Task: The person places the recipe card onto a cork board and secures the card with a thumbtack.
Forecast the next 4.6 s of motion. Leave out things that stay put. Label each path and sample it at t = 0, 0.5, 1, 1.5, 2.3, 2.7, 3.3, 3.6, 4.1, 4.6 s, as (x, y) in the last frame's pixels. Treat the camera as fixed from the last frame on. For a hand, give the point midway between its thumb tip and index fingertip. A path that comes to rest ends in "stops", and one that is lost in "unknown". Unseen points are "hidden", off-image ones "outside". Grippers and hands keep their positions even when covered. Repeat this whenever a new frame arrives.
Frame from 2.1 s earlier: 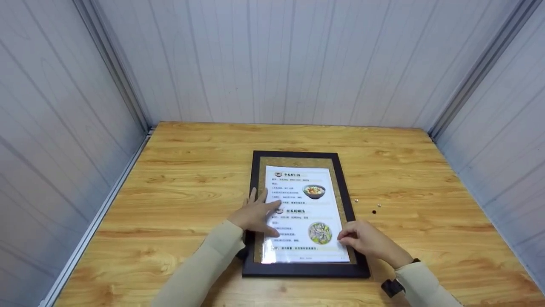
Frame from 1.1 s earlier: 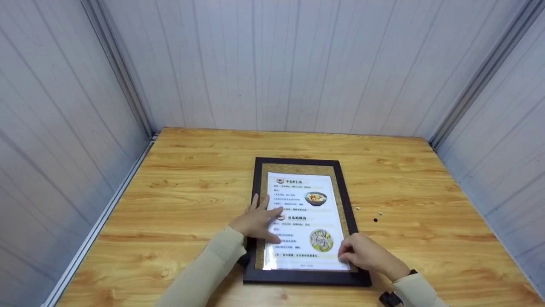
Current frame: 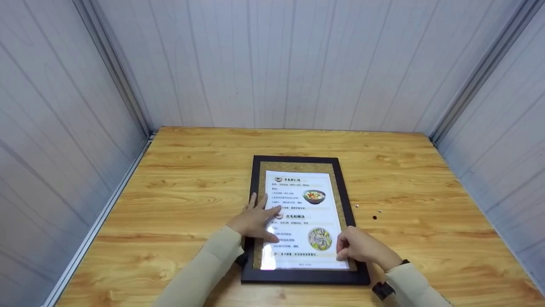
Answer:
right hand: (336, 255) (339, 252) (340, 253) (338, 252) (370, 215) (371, 215) (372, 212) (369, 211) (355, 190) (338, 179)

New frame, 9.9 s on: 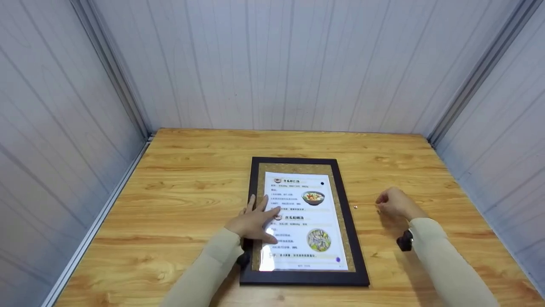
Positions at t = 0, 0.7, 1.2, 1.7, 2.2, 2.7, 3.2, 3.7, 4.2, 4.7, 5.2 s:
right hand: (375, 205) (376, 211) (376, 211) (374, 208) (372, 206) (367, 206) (370, 202) (356, 201) (337, 201) (302, 219) (282, 235)

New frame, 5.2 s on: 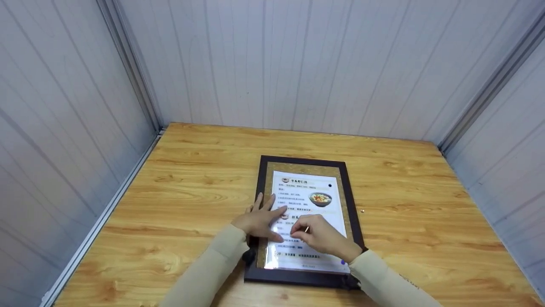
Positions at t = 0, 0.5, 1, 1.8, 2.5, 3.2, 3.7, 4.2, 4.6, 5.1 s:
right hand: (288, 234) (275, 249) (272, 254) (272, 255) (273, 259) (275, 264) (276, 265) (275, 262) (305, 221) (342, 200)

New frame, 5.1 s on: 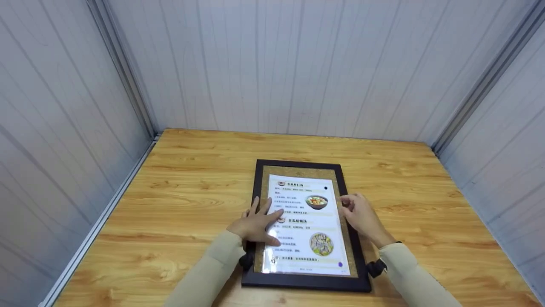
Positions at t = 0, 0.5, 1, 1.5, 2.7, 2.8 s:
right hand: (337, 202) (353, 202) (358, 212) (357, 212) (340, 192) (337, 189)

